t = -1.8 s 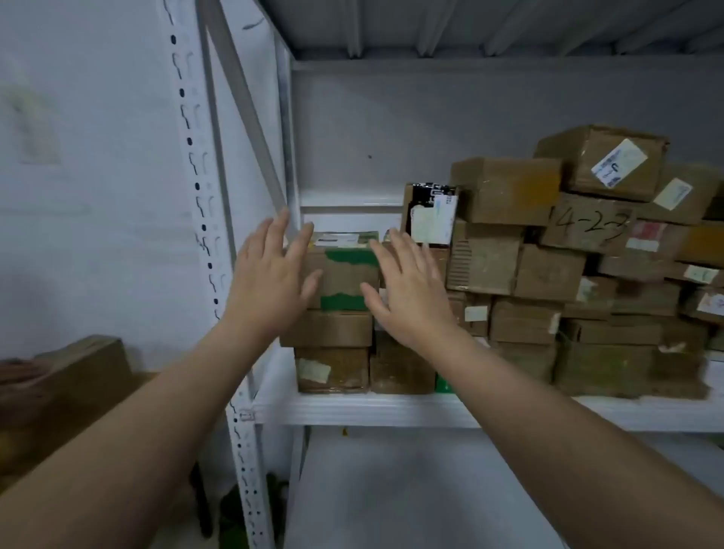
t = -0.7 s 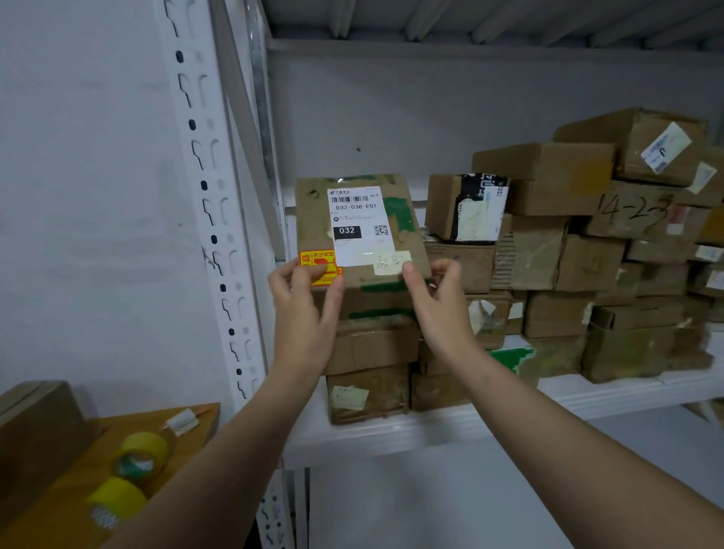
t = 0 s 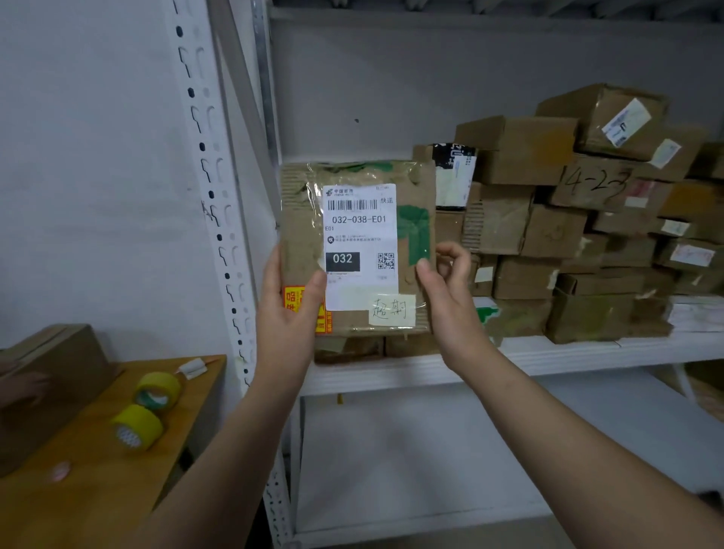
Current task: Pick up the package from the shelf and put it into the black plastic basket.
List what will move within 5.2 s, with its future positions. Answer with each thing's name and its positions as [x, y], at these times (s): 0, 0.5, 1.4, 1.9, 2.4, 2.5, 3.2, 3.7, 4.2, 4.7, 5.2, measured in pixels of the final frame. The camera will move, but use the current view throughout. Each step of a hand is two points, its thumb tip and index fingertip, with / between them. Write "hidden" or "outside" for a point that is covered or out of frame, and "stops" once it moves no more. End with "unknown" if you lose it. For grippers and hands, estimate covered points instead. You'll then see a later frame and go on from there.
flat cardboard box with green tape, label 032: [358, 248] [394, 280] outside outside outside outside outside outside outside outside outside
left hand: [320, 270]/[287, 238] [345, 309]/[316, 269] [718, 487]/[674, 443] outside outside outside outside outside outside outside outside
right hand: [419, 264]/[429, 249] [468, 302]/[475, 282] outside outside outside outside outside outside outside outside outside

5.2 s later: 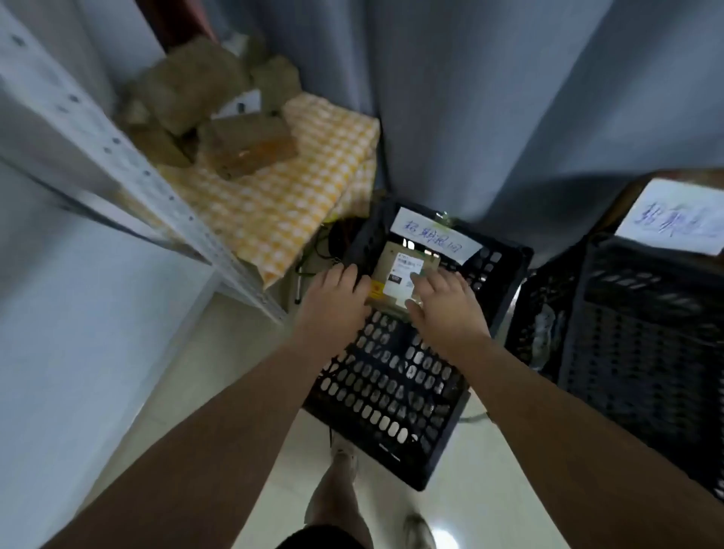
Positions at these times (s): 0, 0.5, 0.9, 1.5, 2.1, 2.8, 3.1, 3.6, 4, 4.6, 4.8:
left hand: [366, 301]/[363, 272] outside unknown
right hand: [409, 296]/[412, 268] [236, 446]/[226, 349] unknown

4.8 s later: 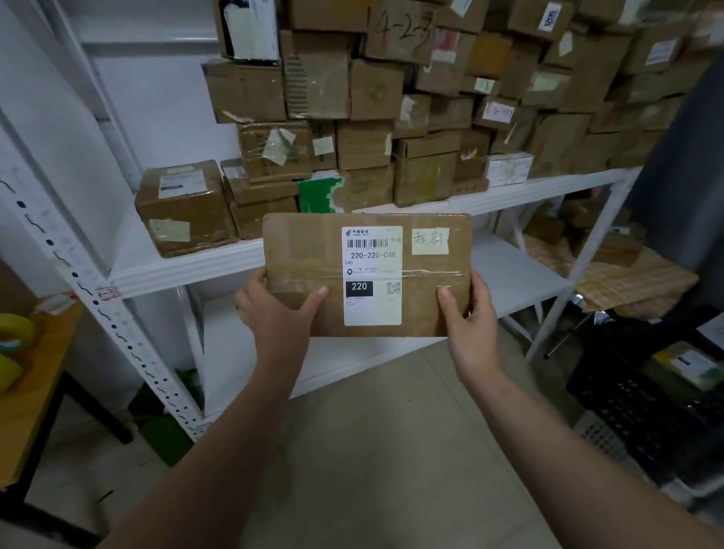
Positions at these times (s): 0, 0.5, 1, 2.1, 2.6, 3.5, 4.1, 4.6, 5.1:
wide brown cardboard box, label 220: [366, 275] [444, 275] [531, 276] outside outside outside outside outside outside
left hand: [323, 287]/[265, 267] [386, 285]/[362, 252] [487, 273]/[476, 250] [700, 272]/[678, 258] outside/[702, 271] [698, 371]/[699, 367] [692, 373]/[690, 374] [707, 370]/[707, 376] [659, 368]/[696, 372]
right hand: [443, 288]/[457, 264] [508, 295]/[518, 276] [569, 308]/[597, 303] outside outside [695, 372]/outside [710, 414]/outside [715, 405]/outside outside

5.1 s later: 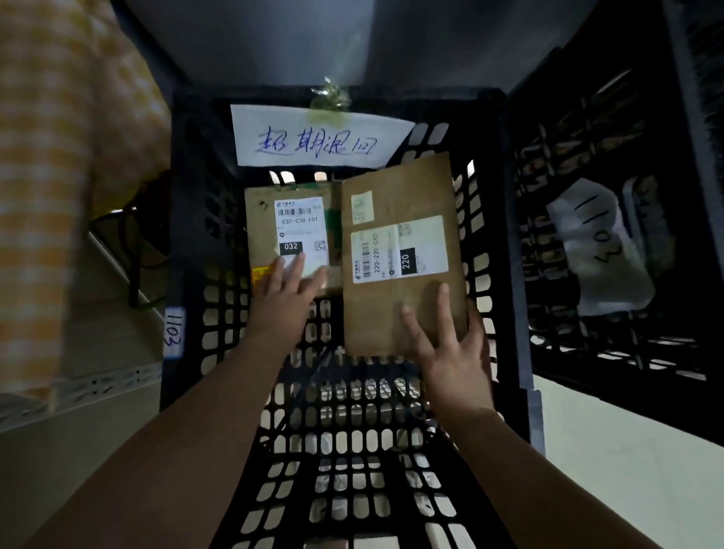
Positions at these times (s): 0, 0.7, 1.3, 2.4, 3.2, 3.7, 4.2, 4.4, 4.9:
flat cardboard box with green tape, label 032: [293, 235] [288, 245] [296, 246] [294, 254] stops
wide brown cardboard box, label 220: [403, 256] [398, 259] [393, 269] [388, 297] stops
left hand: [286, 309]/[321, 257] [295, 298]/[328, 246] [291, 296]/[330, 250] unknown
right hand: [440, 366]/[407, 299] [369, 347]/[375, 268] [383, 350]/[368, 281] unknown

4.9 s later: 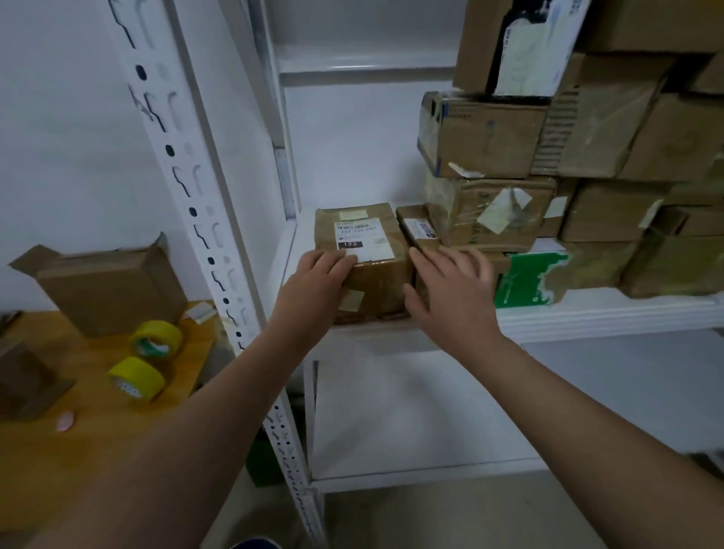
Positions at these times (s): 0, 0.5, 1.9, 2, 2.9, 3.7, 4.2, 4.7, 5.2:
small brown cardboard box, label 122: [362, 258] [353, 251] [357, 306] [353, 310] outside outside outside outside outside
left hand: [346, 287]/[351, 254] [331, 277]/[330, 277] [282, 305]/[306, 275] [278, 309]/[306, 282] outside outside outside outside outside
right hand: [408, 283]/[415, 252] [385, 275]/[397, 279] [417, 301]/[391, 286] [417, 308]/[390, 292] outside outside outside outside outside

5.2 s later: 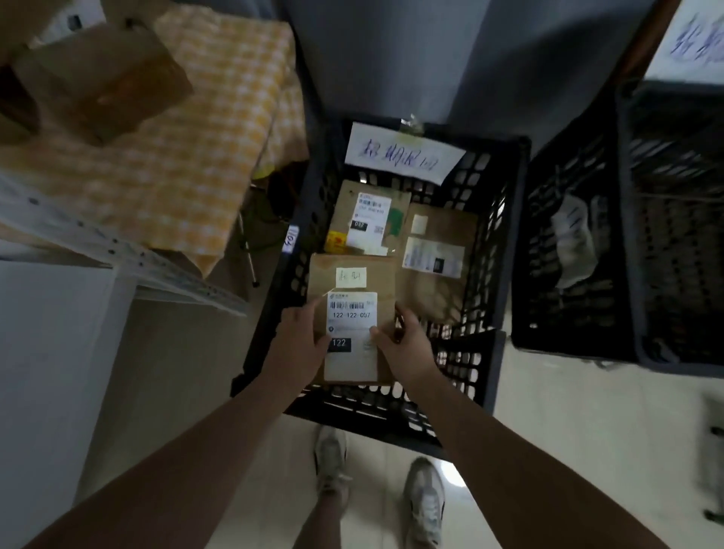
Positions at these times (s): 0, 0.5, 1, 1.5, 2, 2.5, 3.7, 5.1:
small brown cardboard box, label 122: [352, 318] [344, 308] [344, 306] [340, 312] [340, 312] hidden hidden hidden
left hand: [328, 333]/[317, 294] [336, 352]/[337, 303] [328, 342]/[336, 306] [342, 363]/[340, 335] unknown
right hand: [372, 326]/[392, 301] [366, 322]/[376, 305] [375, 330]/[373, 311] [405, 354]/[399, 323] unknown

